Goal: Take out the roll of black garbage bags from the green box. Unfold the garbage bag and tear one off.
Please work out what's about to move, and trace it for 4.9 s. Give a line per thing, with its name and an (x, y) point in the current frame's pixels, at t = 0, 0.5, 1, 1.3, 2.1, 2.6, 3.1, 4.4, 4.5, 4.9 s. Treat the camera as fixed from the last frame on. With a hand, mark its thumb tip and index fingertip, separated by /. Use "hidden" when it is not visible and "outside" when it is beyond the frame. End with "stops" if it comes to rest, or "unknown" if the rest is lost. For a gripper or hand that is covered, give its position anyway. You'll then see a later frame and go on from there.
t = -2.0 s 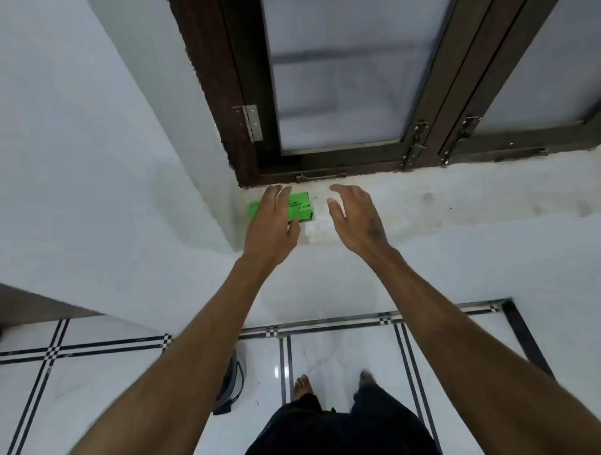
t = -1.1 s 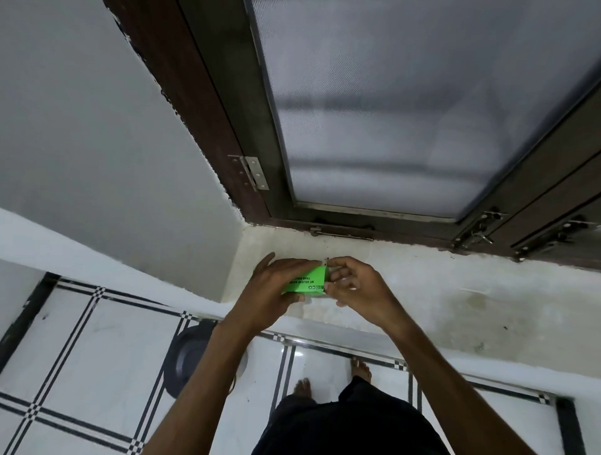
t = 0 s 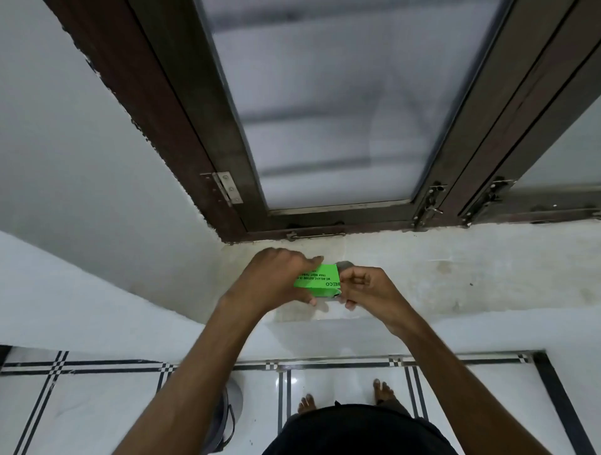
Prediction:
green cardboard box: (308, 281) (350, 271) (299, 271) (280, 272) (273, 274) stops
roll of black garbage bags: hidden hidden (374, 264) (382, 277) (386, 276) (363, 279) (399, 268) (378, 271) (387, 270) (407, 275)
single black garbage bag: hidden hidden hidden hidden hidden (444, 274) (452, 291) (469, 264) (480, 265) (548, 268)
left hand: (319, 293)/(327, 246) (364, 284)/(369, 238) (313, 292)/(314, 254) (303, 279)/(290, 246) (378, 255)/(385, 273) (373, 247)/(382, 261) (418, 242)/(418, 254) (391, 253)/(390, 257) (401, 252)/(401, 257) (421, 256)/(425, 260)
right hand: (335, 290)/(332, 283) (383, 276)/(378, 274) (416, 267)/(415, 274) (423, 268)/(422, 272) (409, 259)/(407, 258) (504, 240)/(517, 232) (428, 259)/(419, 260) (564, 239)/(577, 234) (544, 238)/(554, 224) (424, 247)/(420, 262)

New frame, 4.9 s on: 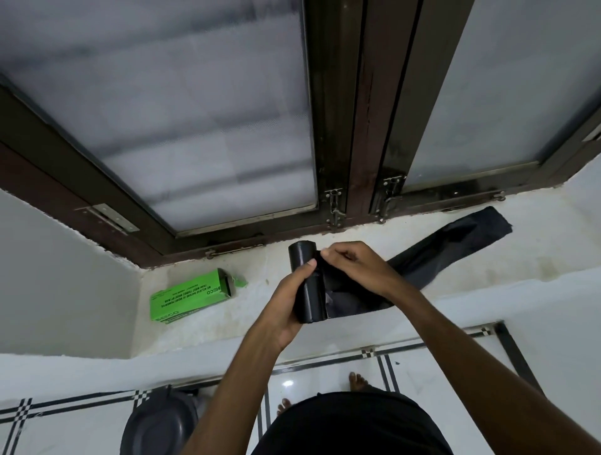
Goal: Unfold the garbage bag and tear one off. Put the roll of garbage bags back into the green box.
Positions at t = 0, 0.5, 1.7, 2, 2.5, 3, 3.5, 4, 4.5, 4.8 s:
green cardboard box: (191, 296) (191, 296) (191, 296) (191, 296) (191, 296) (191, 296) (191, 296) (191, 295) (196, 301) (208, 292)
roll of black garbage bags: (308, 281) (308, 288) (299, 270) (303, 265) (264, 251) (288, 270) (263, 270) (262, 289) (247, 289) (241, 276)
single black garbage bag: (418, 263) (432, 257) (432, 259) (434, 258) (463, 237) (430, 257) stops
left hand: (317, 262)/(328, 263) (303, 254)/(321, 264) (283, 248)/(302, 249) (282, 243)/(306, 245) (243, 230)/(264, 230) (287, 255)/(284, 244) (242, 260)/(230, 249) (204, 313)/(181, 280) (199, 316)/(188, 285) (213, 305)/(199, 278)
right hand: (321, 252)/(323, 266) (356, 270)/(376, 269) (343, 230)/(350, 252) (331, 233)/(344, 263) (353, 228)/(361, 229) (326, 245)/(331, 228) (278, 279)/(277, 257) (268, 293)/(270, 277) (256, 292)/(253, 274) (236, 285)/(249, 265)

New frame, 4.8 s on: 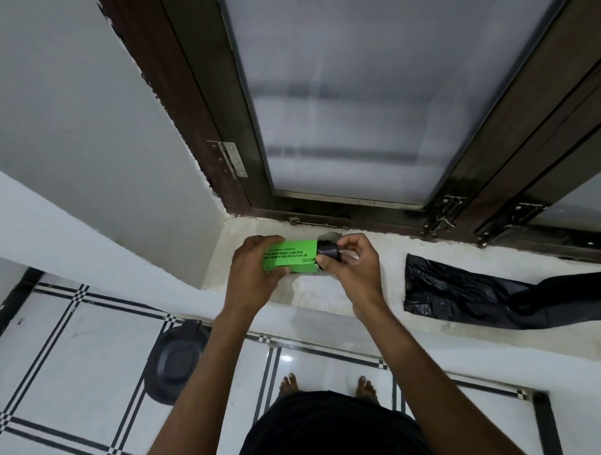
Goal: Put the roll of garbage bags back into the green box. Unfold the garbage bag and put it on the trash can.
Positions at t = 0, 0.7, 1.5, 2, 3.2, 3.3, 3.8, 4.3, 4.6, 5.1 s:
single black garbage bag: (509, 299) (509, 299) (509, 299) (509, 299) (509, 299) (493, 296) (475, 293) (401, 296) (349, 350) outside
left hand: (287, 270)/(282, 240) (285, 268)/(279, 237) (283, 268)/(278, 237) (285, 269)/(278, 238) (432, 275)/(449, 272) (462, 288)/(475, 284) (541, 321)/(549, 313) outside outside outside
right hand: (317, 259)/(336, 245) (318, 261)/(321, 245) (318, 269)/(320, 245) (317, 267)/(318, 258) outside outside outside outside outside outside

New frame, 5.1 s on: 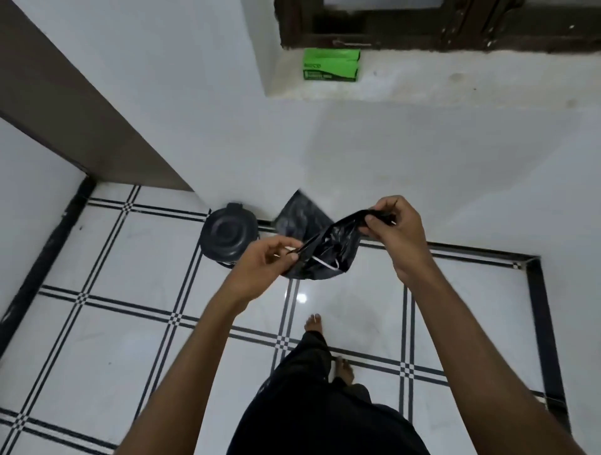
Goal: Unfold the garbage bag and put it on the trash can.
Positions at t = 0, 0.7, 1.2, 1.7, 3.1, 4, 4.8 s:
single black garbage bag: (321, 239) (243, 219) (191, 213) (172, 184) (156, 204) (174, 229) (178, 215)
left hand: (294, 254)/(303, 246) (163, 235)/(169, 225) (103, 211)/(104, 209) (67, 176)/(74, 175) (8, 154)/(25, 161) (50, 184)/(46, 172) (51, 195)/(55, 191)
right hand: (370, 219)/(376, 211) (174, 218)/(179, 232) (126, 200)/(125, 199) (141, 156)/(137, 155) (154, 168)/(161, 180) (127, 169)/(118, 166) (171, 175)/(167, 167)

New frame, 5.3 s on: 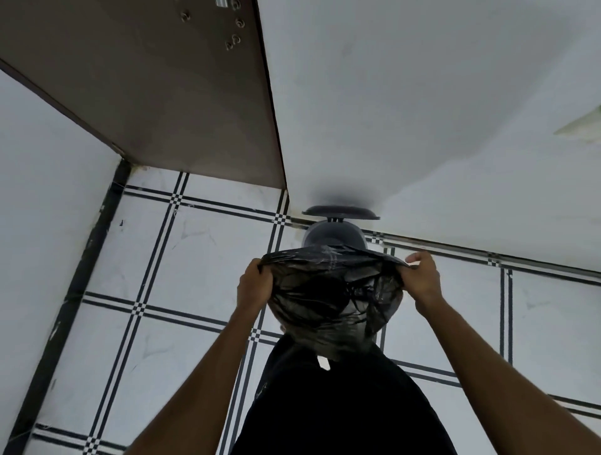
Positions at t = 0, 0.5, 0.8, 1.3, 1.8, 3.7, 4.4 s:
single black garbage bag: (333, 296) (339, 273) (333, 266) (336, 256) (336, 250) (335, 246) (334, 245)
left hand: (264, 266)/(270, 266) (298, 252)/(306, 249) (296, 252)/(301, 247) (303, 258)/(304, 254) (305, 233)/(306, 238) (297, 241)/(298, 240) (302, 248)/(299, 245)
right hand: (396, 266)/(404, 262) (394, 271)/(388, 256) (381, 262)/(374, 252) (371, 261)/(369, 252) (361, 238)/(368, 233) (367, 245)/(359, 244) (374, 263)/(369, 261)

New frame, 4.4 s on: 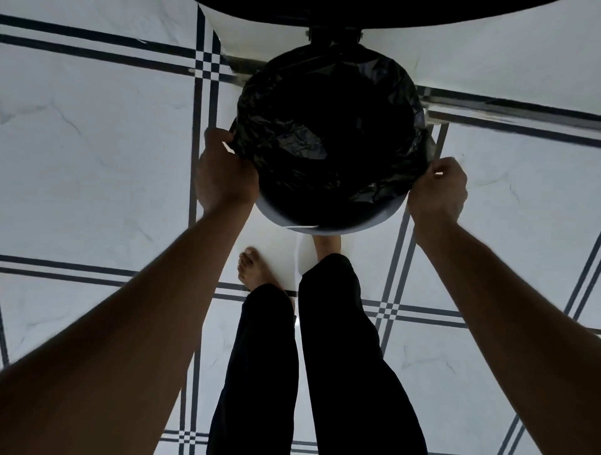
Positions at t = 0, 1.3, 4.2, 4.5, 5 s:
single black garbage bag: (331, 131) (331, 136) (323, 142) (330, 134) (338, 137)
left hand: (239, 145)/(230, 136) (256, 219)/(253, 202) (253, 185)/(257, 187) (250, 186)/(259, 181) (255, 201)/(264, 193)
right hand: (436, 180)/(424, 173) (408, 212)/(408, 201) (293, 169)/(285, 173) (303, 123)/(317, 116) (298, 146)/(309, 116)

